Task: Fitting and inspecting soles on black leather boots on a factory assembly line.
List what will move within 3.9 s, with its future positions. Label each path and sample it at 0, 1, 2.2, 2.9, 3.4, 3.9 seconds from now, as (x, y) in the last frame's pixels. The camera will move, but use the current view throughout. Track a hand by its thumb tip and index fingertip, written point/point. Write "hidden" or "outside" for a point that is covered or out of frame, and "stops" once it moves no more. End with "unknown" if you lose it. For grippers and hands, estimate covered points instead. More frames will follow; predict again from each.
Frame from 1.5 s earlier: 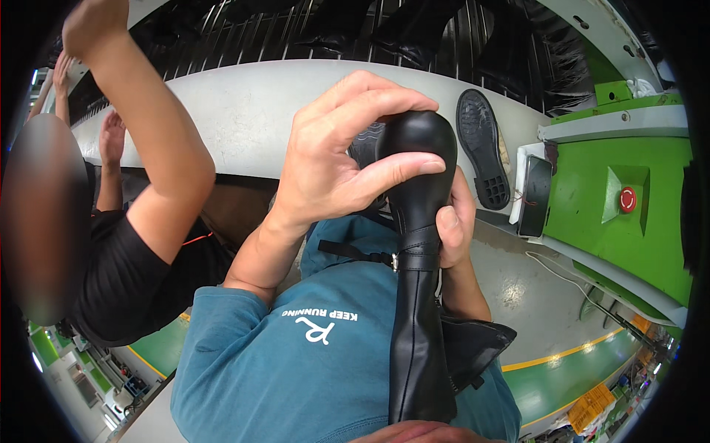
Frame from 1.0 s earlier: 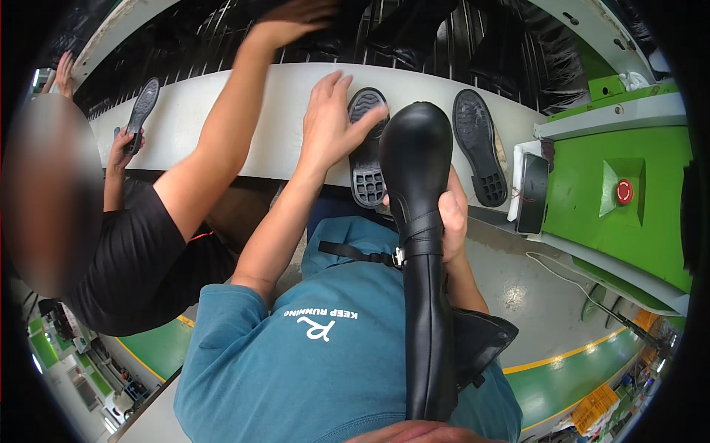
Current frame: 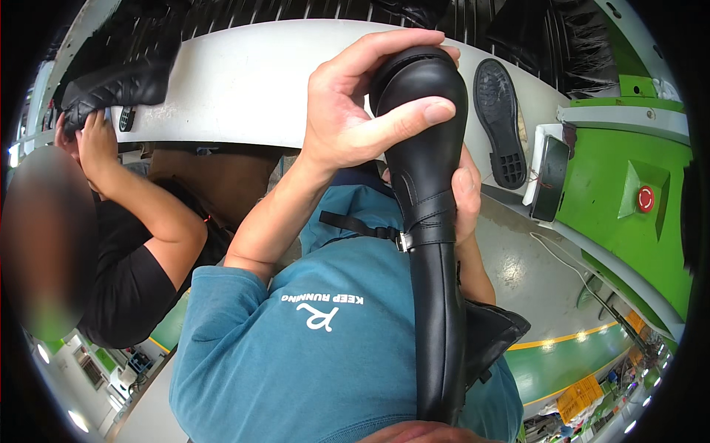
black leather boot with buckles: (428, 210) (426, 213) (443, 237) (443, 241) (464, 221) (494, 151)
black rubber sole: (386, 83) (387, 80) (414, 94) (412, 117) (392, 109) (359, 185)
left hand: (443, 106)/(436, 33) (438, 112)/(437, 49) (373, 150)/(351, 67) (349, 164)/(372, 92) (353, 181)/(363, 92) (295, 170)/(347, 71)
right hand: (469, 169)/(413, 133) (470, 166)/(404, 143) (452, 170)/(475, 143) (466, 176)/(484, 156) (457, 166)/(465, 131) (472, 198)/(469, 127)

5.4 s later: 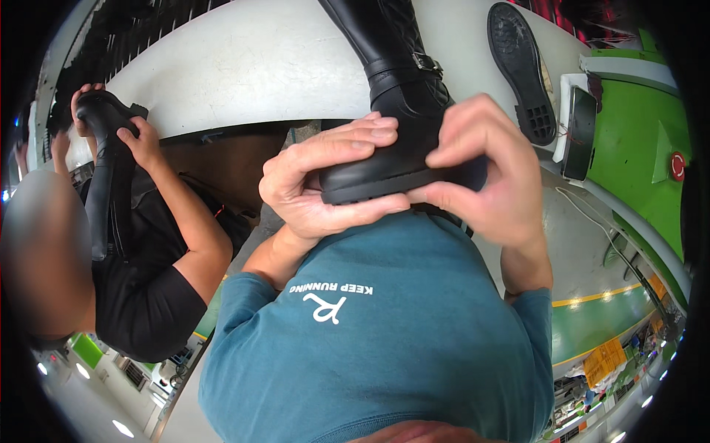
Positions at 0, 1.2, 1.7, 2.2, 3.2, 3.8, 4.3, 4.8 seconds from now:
black leather boot with buckles: (397, 83) (384, 26) (396, 50) (388, 57) (373, 43) (380, 49) (369, 16) (324, 28)
black rubber sole: (405, 183) (410, 98) (416, 105) (425, 103) (413, 101) (412, 109) (384, 91) (482, 26)
left hand: (404, 206)/(367, 140) (390, 106)/(427, 65) (430, 115)/(431, 97) (435, 110)/(438, 88) (430, 107)/(426, 84) (410, 117)/(400, 98) (365, 144)/(319, 19) (392, 55)/outside
right hand: (412, 198)/(436, 152) (455, 115)/(482, 81) (469, 113)/(479, 96) (476, 114)/(489, 94) (456, 113)/(464, 93) (441, 125)/(448, 95) (436, 73)/(439, 44) (546, 37)/(475, 7)

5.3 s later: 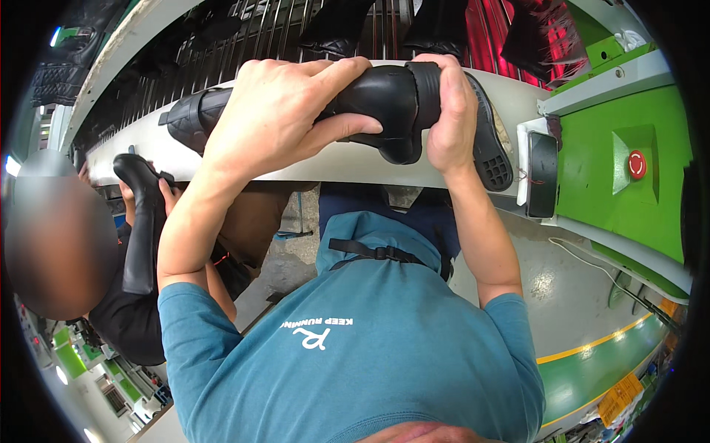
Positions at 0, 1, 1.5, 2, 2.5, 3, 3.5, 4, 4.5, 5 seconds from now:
black leather boot with buckles: (322, 109) (346, 88) (331, 133) (340, 146) (348, 152) (352, 119) (358, 143) (356, 142) (353, 138) (346, 133)
black rubber sole: (426, 105) (455, 102) (422, 129) (371, 193) (371, 194) (377, 169) (353, 193) (345, 198) (345, 196) (340, 202)
left hand: (365, 129)/(363, 67) (418, 123)/(401, 67) (365, 176)/(372, 104) (329, 190)/(332, 162) (367, 208)/(338, 162) (375, 210)/(313, 151) (347, 205)/(338, 162) (348, 210)/(328, 174) (350, 209)/(330, 172) (339, 216)/(327, 172)
right hand: (450, 69)/(415, 66) (482, 81)/(442, 77) (402, 136)/(416, 99) (397, 187)/(383, 178) (384, 191)/(376, 106) (381, 177)/(370, 153) (379, 200)/(368, 176) (355, 201)/(350, 186) (359, 199)/(343, 184) (355, 204)/(341, 197)

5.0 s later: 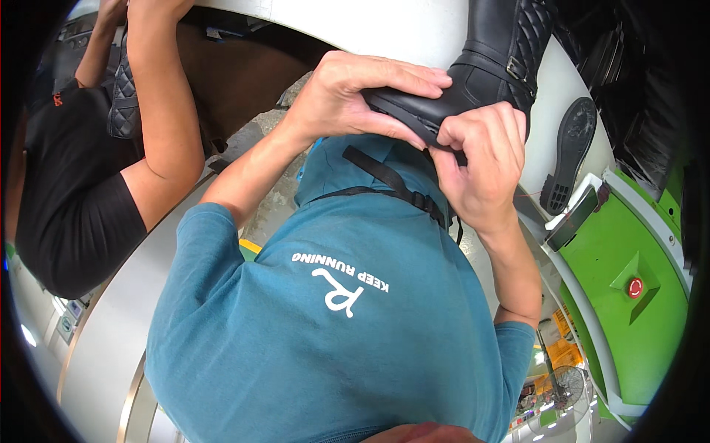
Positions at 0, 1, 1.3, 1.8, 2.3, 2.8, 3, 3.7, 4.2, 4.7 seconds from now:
black leather boot with buckles: (494, 66) (491, 69) (487, 70) (489, 61) (482, 68) (473, 69) (473, 69) (501, 69) (572, 112) (624, 135)
black rubber sole: (427, 131) (449, 127) (440, 122) (441, 121) (446, 125) (444, 131) (445, 131) (432, 139) (458, 129) (498, 119)
left hand: (411, 143)/(436, 86) (433, 135)/(465, 93) (439, 135)/(465, 85) (442, 129)/(463, 89) (442, 125)/(450, 92) (456, 133)/(446, 88) (459, 131)/(443, 93) (421, 141)/(432, 85) (456, 136)/(479, 35) (495, 107)/(527, 9)
right hand: (437, 141)/(445, 134) (459, 140)/(488, 123) (454, 138)/(474, 121) (462, 129)/(478, 120) (467, 150)/(507, 112) (459, 149)/(499, 116) (458, 147)/(495, 120) (510, 86)/(529, 66) (585, 135)/(604, 113) (619, 167)/(648, 162)

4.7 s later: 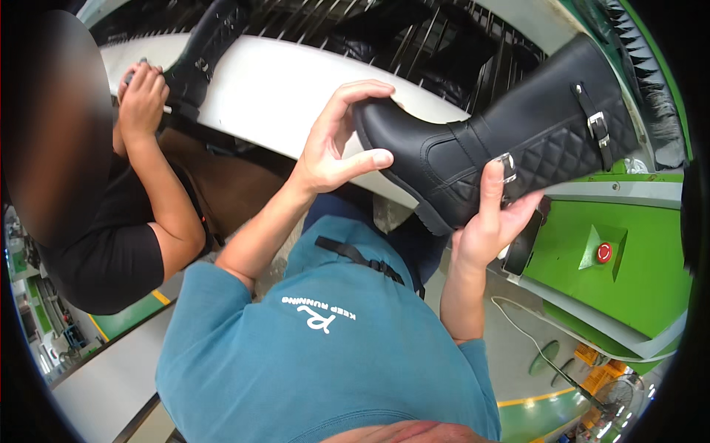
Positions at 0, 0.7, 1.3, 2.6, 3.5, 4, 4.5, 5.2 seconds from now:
black leather boot with buckles: (499, 144) (326, 97) hidden outside outside outside outside hidden
black rubber sole: (399, 183) (410, 138) hidden outside outside outside outside outside
black leather boot with buckles: (377, 28) (377, 28) (377, 28) (384, 17) (416, 126) (418, 130) (418, 130) (402, 123)
left hand: (386, 173)/(389, 105) (354, 123)/(344, 109) unknown
right hand: (489, 165)/(531, 147) (426, 175)/(441, 157) (470, 200)/(492, 187) (484, 235)/(507, 217) unknown

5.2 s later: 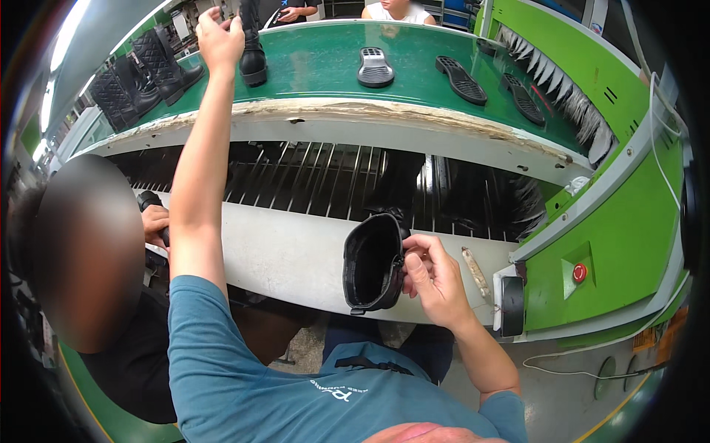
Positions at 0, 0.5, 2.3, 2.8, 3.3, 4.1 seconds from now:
black leather boot with buckles: (251, 39) (277, 37) hidden hidden hidden hidden
black rubber sole: (256, 80) (284, 81) hidden hidden hidden hidden
black leather boot with buckles: (375, 261) (397, 285) (442, 325) (456, 315) (466, 314) (439, 340)
black rubber sole: (375, 68) (375, 68) hidden (348, 206) (392, 252) (410, 267)
left hand: (237, 12)/(220, 11) (420, 240)/(436, 234) (365, 63)/(361, 56) (346, 147)/(331, 126) (389, 210)/(386, 194) (415, 244)/(422, 230)
right hand: (407, 257)/(405, 245) (409, 268)/(411, 264) (455, 271)/(459, 250) (465, 238)/(456, 234) (450, 258)/(459, 240) (453, 288)/(415, 290)

